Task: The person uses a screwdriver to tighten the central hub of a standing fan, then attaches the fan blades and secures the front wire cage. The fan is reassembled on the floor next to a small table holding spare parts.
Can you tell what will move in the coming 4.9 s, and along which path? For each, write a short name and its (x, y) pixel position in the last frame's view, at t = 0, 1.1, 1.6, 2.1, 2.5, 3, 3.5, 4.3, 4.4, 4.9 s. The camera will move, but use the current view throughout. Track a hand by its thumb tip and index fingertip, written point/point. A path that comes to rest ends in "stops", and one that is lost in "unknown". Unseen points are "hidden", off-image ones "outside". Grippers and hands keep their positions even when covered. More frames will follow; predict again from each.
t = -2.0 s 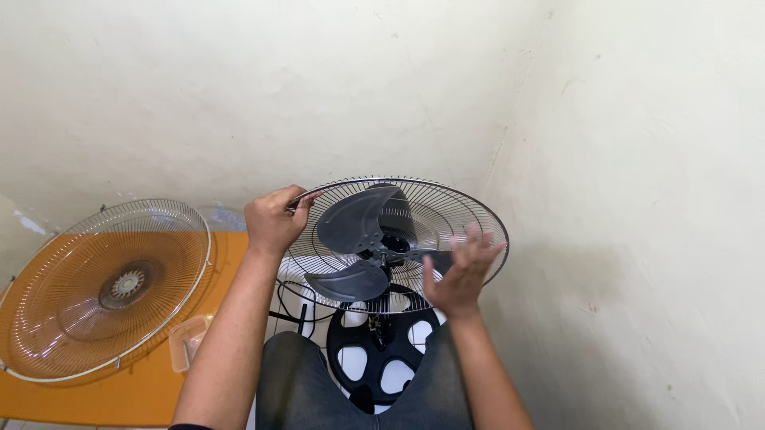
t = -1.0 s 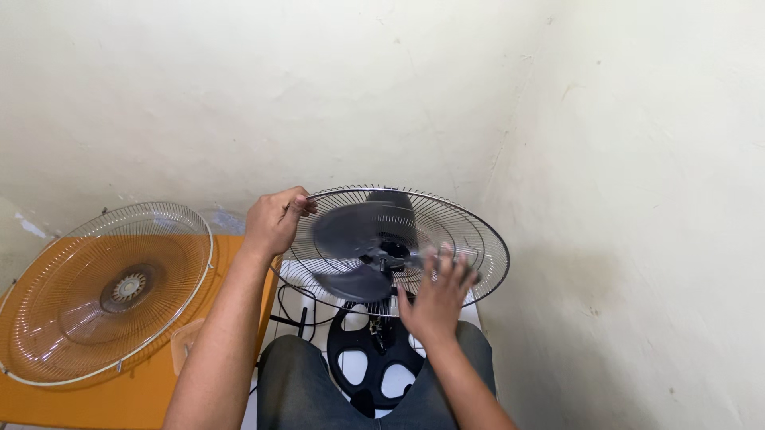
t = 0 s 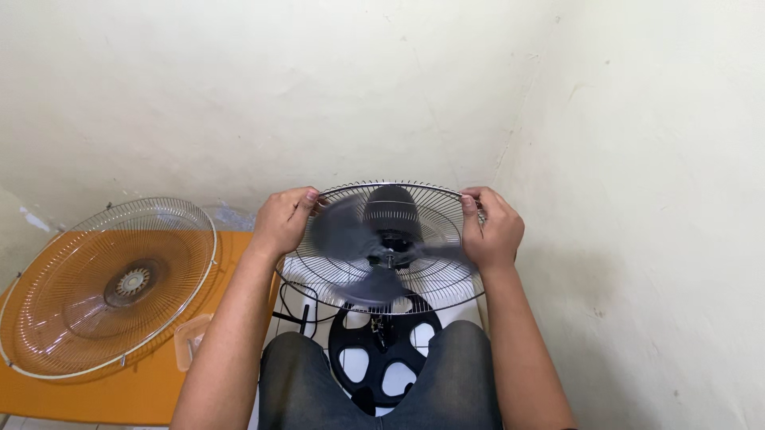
right hand: (464, 192)/(464, 192) (463, 190)/(469, 203) (462, 191)/(470, 202) (462, 192)/(470, 204) (461, 192)/(469, 204) (441, 200)/(470, 204) (448, 203)/(473, 206) (464, 206)/(477, 206) stops

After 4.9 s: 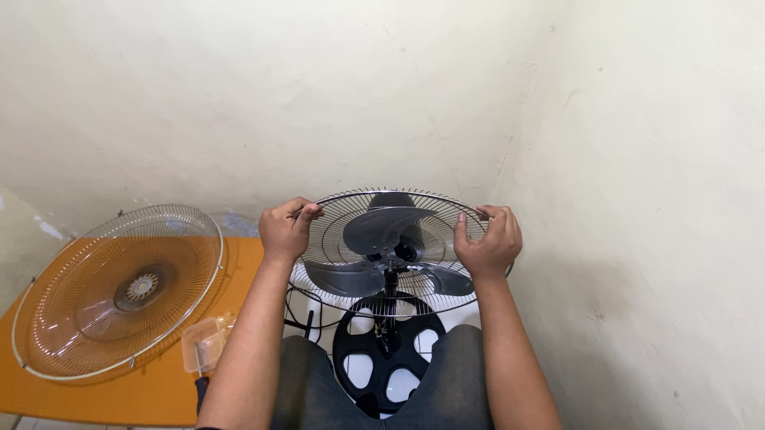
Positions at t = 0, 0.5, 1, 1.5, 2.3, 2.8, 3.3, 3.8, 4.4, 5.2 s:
left hand: (320, 200)/(318, 208) (327, 204)/(318, 210) (325, 204)/(316, 211) (313, 206)/(313, 205) (163, 376)/(160, 378) (173, 385)/(167, 376) (170, 386)/(171, 378) (170, 387)/(169, 379) (168, 384)/(165, 375) (162, 335)/(169, 325)
right hand: (464, 213)/(481, 209) (404, 354)/(420, 322) (377, 304)/(379, 285) (417, 242)/(452, 207) (258, 403)/(242, 380) (248, 401)/(230, 365) (248, 396)/(232, 366) (246, 396)/(231, 367) (241, 376)/(234, 355) (253, 331)/(253, 321)

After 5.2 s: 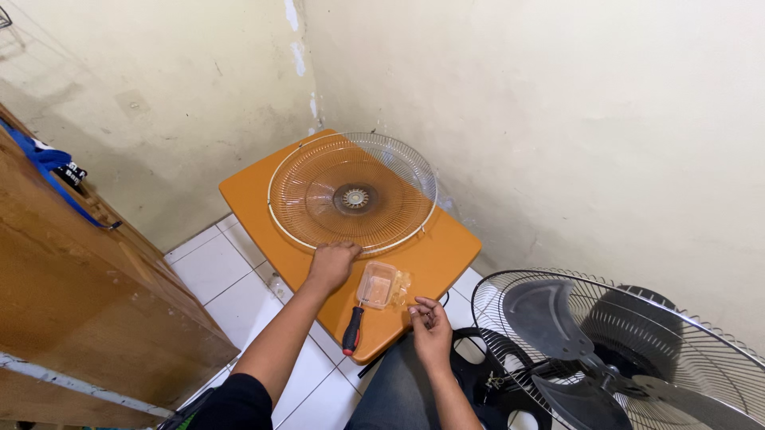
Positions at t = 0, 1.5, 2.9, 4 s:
front wire cage with logo badge: (354, 196) (344, 151) (408, 156) outside
left hand: (349, 255)/(357, 250) (178, 138)/(183, 131) (358, 273)/(371, 262) outside/(686, 407)
right hand: (412, 310)/(416, 300) (430, 280)/(445, 257) (589, 305)/(575, 303) outside

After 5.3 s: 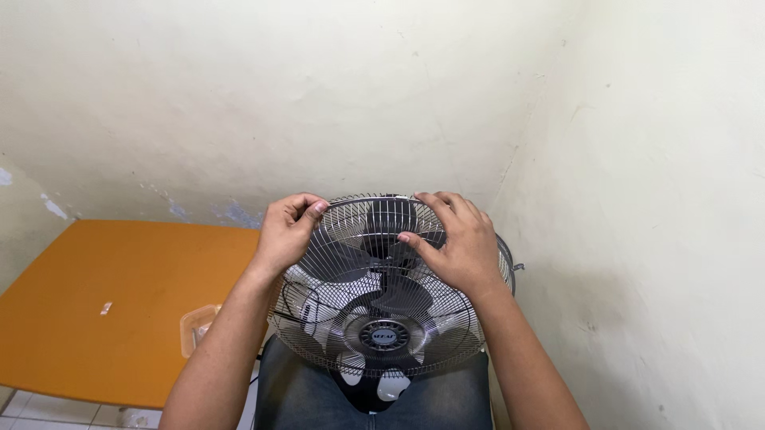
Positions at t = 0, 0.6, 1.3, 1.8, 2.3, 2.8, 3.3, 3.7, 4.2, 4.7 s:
front wire cage with logo badge: (382, 299) (386, 282) (384, 279) (385, 277) stops
left hand: (324, 203)/(330, 207) (321, 211)/(320, 212) (317, 222)/(313, 221) (333, 220)/(322, 210) (368, 199)/(357, 196) (369, 193)/(356, 195) (363, 195)/(354, 196) (353, 196)/(352, 189) (328, 200)/(320, 199) (328, 213)/(314, 205)
right hand: (397, 238)/(421, 199) (389, 253)/(416, 197) (388, 253)/(414, 204) (385, 248)/(414, 207) (383, 240)/(419, 198) (393, 230)/(426, 195) (391, 224)/(432, 202) (401, 206)/(432, 200) (409, 196)/(432, 199) (411, 197)/(434, 201)

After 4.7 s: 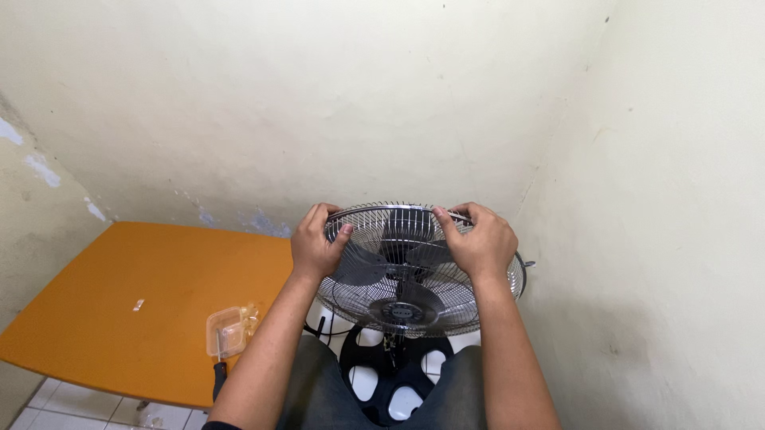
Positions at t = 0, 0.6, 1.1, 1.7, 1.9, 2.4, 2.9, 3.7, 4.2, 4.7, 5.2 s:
left hand: (354, 222)/(339, 214) (362, 220)/(347, 201) (389, 242)/(355, 206) (384, 236)/(351, 210) (385, 235)/(351, 211) (382, 234)/(350, 210) (378, 230)/(350, 206) (404, 241)/(373, 206) (401, 241)/(369, 209) (381, 234)/(353, 211) (384, 230)/(352, 212)
right hand: (434, 210)/(456, 215) (444, 207)/(462, 213) (442, 205)/(462, 217) (433, 242)/(463, 212) (438, 243)/(469, 211) (439, 239)/(480, 223) (437, 236)/(479, 226) (444, 240)/(482, 222) (444, 241)/(484, 227) (444, 234)/(486, 227) (462, 237)/(490, 221)

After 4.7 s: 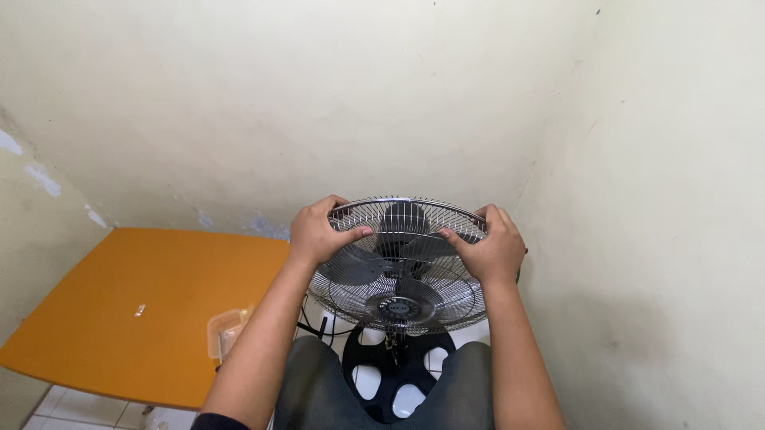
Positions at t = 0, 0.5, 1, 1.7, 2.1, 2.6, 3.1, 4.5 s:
left hand: (374, 234)/(347, 211) (377, 229)/(346, 213) (374, 228)/(346, 212) (369, 223)/(343, 212) (370, 217)/(338, 208) (356, 200)/(336, 216) stops
right hand: (436, 232)/(477, 224) (452, 234)/(481, 218) (466, 239)/(486, 223) (484, 252)/(505, 249) (462, 274)/(499, 249) (463, 266)/(498, 257) (476, 264)/(525, 253) (483, 265)/(524, 253)

